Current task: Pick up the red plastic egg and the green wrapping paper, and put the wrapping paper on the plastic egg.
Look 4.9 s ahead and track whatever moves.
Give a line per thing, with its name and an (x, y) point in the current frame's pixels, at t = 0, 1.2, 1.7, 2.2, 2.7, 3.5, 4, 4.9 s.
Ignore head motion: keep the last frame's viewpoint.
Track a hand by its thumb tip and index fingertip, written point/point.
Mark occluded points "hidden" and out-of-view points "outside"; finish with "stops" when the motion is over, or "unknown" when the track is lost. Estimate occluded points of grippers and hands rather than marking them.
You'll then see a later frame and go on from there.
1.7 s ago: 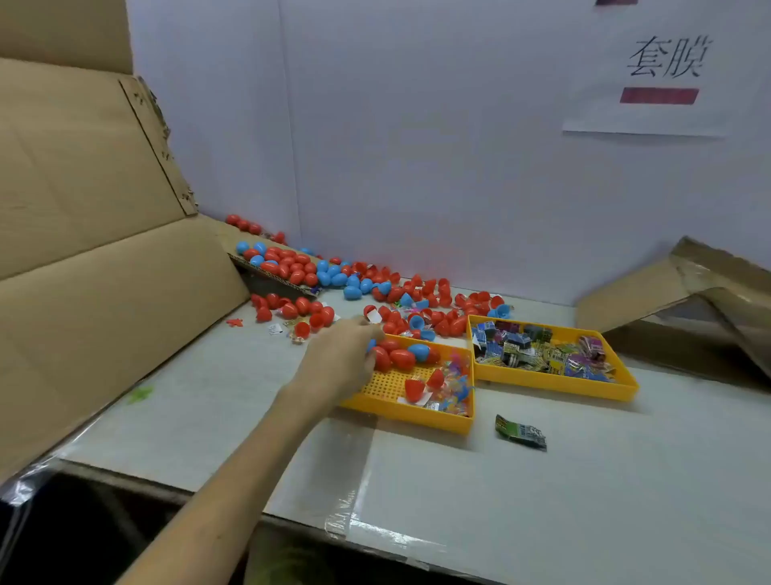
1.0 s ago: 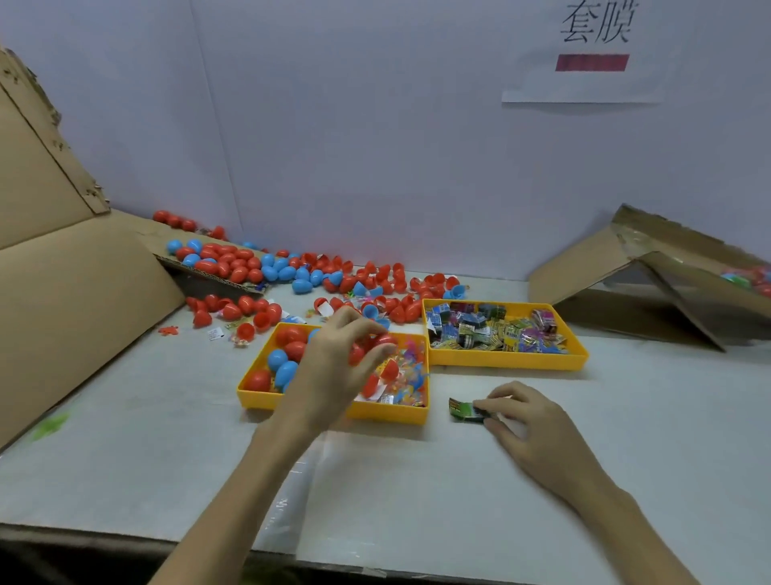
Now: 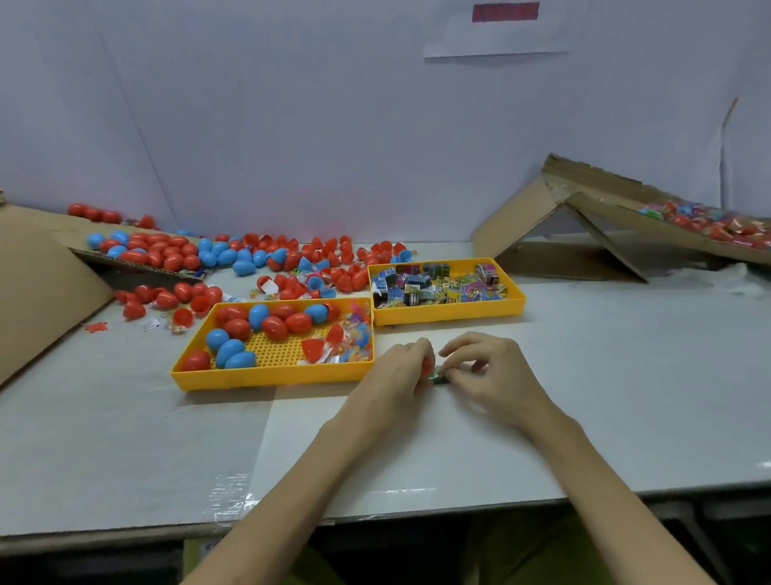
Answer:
red plastic egg: (430, 365) (394, 346) (405, 354) (399, 350) (395, 347) (399, 349) (410, 355) (408, 351)
green wrapper sleeve: (437, 378) (445, 354) (446, 351) (443, 353) (442, 352) (442, 350) (446, 347) (443, 358)
left hand: (417, 374)/(426, 369) (429, 347)/(414, 348) (444, 356)/(427, 358) (435, 361)/(419, 354) (429, 352)/(413, 350) (429, 350)/(418, 349) (434, 356)/(427, 358) (427, 357)/(419, 351)
right hand: (451, 372)/(438, 375) (448, 352)/(449, 345) (446, 361)/(444, 335) (443, 358)/(446, 361) (448, 362)/(448, 357) (450, 357)/(451, 360) (452, 351)/(449, 354) (439, 357)/(432, 367)

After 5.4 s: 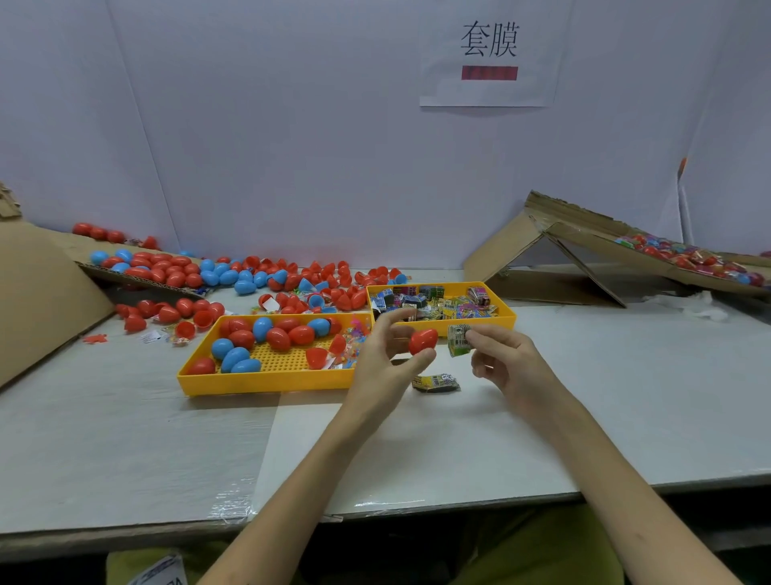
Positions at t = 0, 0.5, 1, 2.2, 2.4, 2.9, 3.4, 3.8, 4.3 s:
red plastic egg: (423, 341) (427, 344) (432, 352) (427, 354) (426, 355) (431, 357) (439, 357) (434, 342) (422, 350)
green wrapper sleeve: (459, 339) (452, 344) (452, 350) (444, 353) (444, 353) (444, 354) (448, 349) (441, 335) (420, 338)
left hand: (435, 348)/(422, 311) (442, 354)/(430, 329) (445, 354)/(444, 335) (439, 366)/(431, 341) (441, 364)/(430, 342) (445, 363)/(444, 340) (445, 356)/(447, 341) (434, 337)/(435, 324) (421, 354)/(418, 344)
right hand: (465, 334)/(454, 335) (454, 338)/(446, 340) (456, 346)/(454, 344) (452, 350)/(448, 346) (451, 348)/(448, 345) (452, 350)/(448, 345) (450, 347)/(452, 330) (449, 338)/(462, 338) (421, 366)/(431, 337)

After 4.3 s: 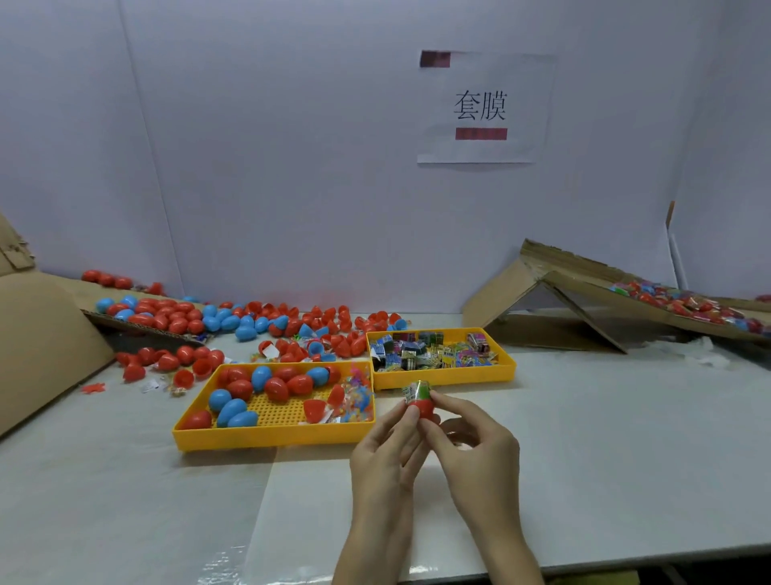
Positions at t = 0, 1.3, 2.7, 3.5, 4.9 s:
red plastic egg: (420, 405) (414, 418) (414, 418) (417, 419) (410, 426)
green wrapper sleeve: (418, 392) (410, 402) (410, 407) (410, 408) (404, 415)
left hand: (419, 410)/(416, 398) (408, 421)/(424, 413) (413, 423)/(422, 410) (412, 424)/(427, 415) (399, 423)/(406, 404)
right hand: (419, 422)/(429, 391) (414, 438)/(420, 402) (418, 432)/(414, 410) (419, 431)/(424, 401) (414, 438)/(414, 410)

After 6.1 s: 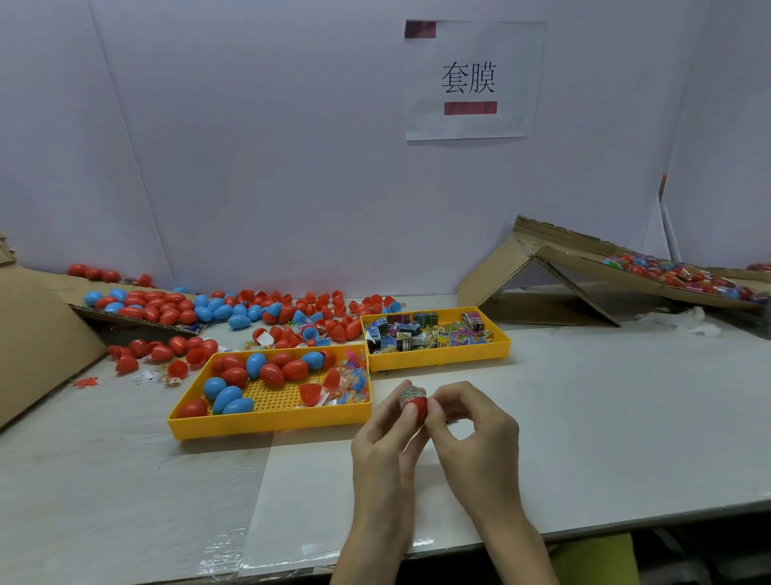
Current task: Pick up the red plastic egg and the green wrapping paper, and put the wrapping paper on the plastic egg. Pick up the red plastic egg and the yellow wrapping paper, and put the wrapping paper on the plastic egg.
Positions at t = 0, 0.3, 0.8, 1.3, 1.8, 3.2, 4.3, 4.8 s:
red plastic egg: (414, 406) (416, 406) (410, 399) (406, 401) (464, 374) hidden hidden hidden
green wrapper sleeve: (412, 396) (412, 396) (402, 391) (400, 395) (466, 384) hidden hidden hidden
left hand: (418, 405)/(420, 386) (419, 405)/(415, 385) (405, 397)/(396, 378) (393, 398)/(389, 380) (403, 391)/(401, 360) (420, 404)/(438, 398) (331, 324)/(340, 313) (435, 392)/(419, 378)
right hand: (427, 402)/(426, 404) (427, 398)/(426, 402) (410, 414)/(411, 384) (408, 417)/(407, 383) (450, 397)/(473, 375) (429, 366)/(417, 368) (407, 401)/(401, 397) (421, 385)/(423, 383)

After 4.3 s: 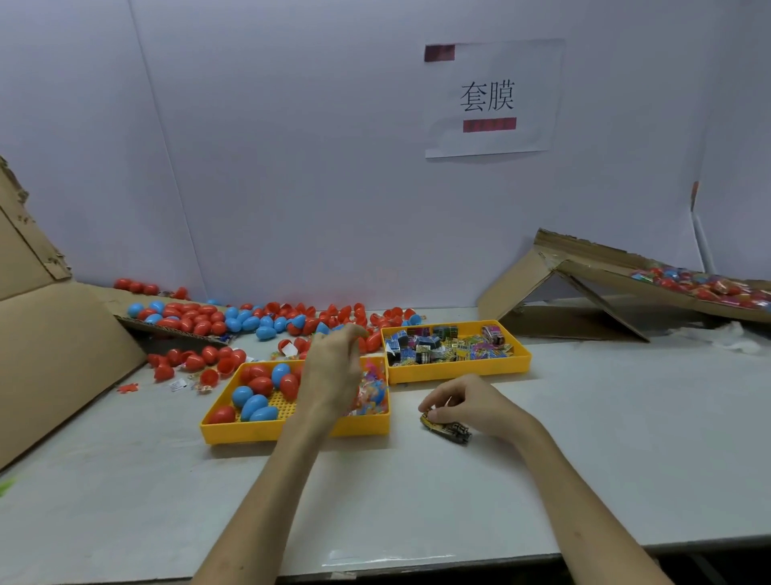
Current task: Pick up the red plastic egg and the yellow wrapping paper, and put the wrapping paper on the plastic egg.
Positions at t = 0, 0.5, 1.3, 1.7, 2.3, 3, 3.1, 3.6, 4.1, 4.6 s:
red plastic egg: hidden hidden hidden hidden (425, 408) (410, 399) (410, 400) (406, 394) stops
yellow wrapper sleeve: (442, 427) (445, 414) (443, 402) (445, 398) (456, 380) (439, 377) (440, 377) (441, 377) (437, 375) (434, 374)
stack of printed wrappers: (447, 431) (443, 421) (437, 414) (439, 412) (437, 416) (435, 422) stops
left hand: (351, 336)/(360, 326) (453, 405)/(438, 390) (441, 403)/(425, 405) (441, 403)/(426, 404) (453, 382)/(450, 384) (433, 378)/(437, 395) (435, 376)/(440, 394) (436, 371)/(438, 365) (433, 370)/(430, 377) (437, 374)/(432, 378)
right hand: (425, 413)/(419, 409) (440, 398)/(441, 396) (447, 394)/(449, 396) (448, 387)/(448, 388) (447, 367)/(440, 363) (438, 373)/(439, 379) (438, 375)/(437, 381) (434, 374)/(430, 382) (433, 377)/(439, 379) (440, 372)/(432, 377)

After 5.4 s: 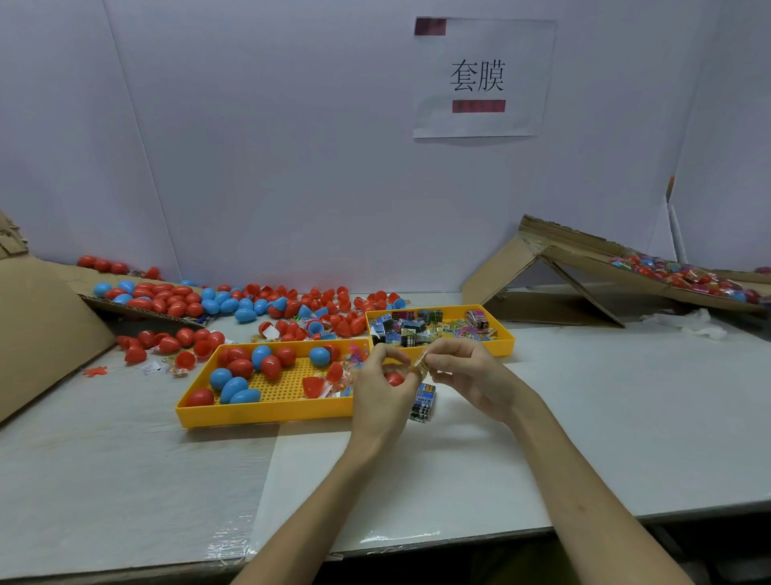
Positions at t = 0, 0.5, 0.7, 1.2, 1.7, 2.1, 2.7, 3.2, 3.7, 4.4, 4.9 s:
red plastic egg: (395, 379) (404, 385) (409, 390) (405, 388) (400, 367) (390, 340) (399, 355) (401, 361) (401, 361) (404, 365) (404, 370)
yellow wrapper sleeve: (420, 364) (421, 368) (415, 364) (424, 361) (443, 336) (427, 339) (418, 353) (421, 354) (418, 352) (419, 354) (419, 358)
left hand: (422, 360)/(411, 360) (424, 373)/(425, 363) (418, 376)/(425, 362) (420, 358)/(423, 358) (393, 356)/(413, 336) (391, 335)/(379, 322) (409, 360)/(405, 334) (417, 364)/(412, 344) (419, 365)/(408, 343) (420, 373)/(411, 344) (419, 382)/(412, 346)
right hand: (423, 359)/(420, 360) (422, 360)/(415, 362) (421, 367)/(407, 359) (424, 353)/(420, 352) (449, 331)/(446, 331) (445, 333)/(429, 331) (432, 341)/(412, 344) (428, 354)/(416, 348) (428, 349)/(425, 340) (428, 352)/(424, 342) (426, 353)/(420, 344)

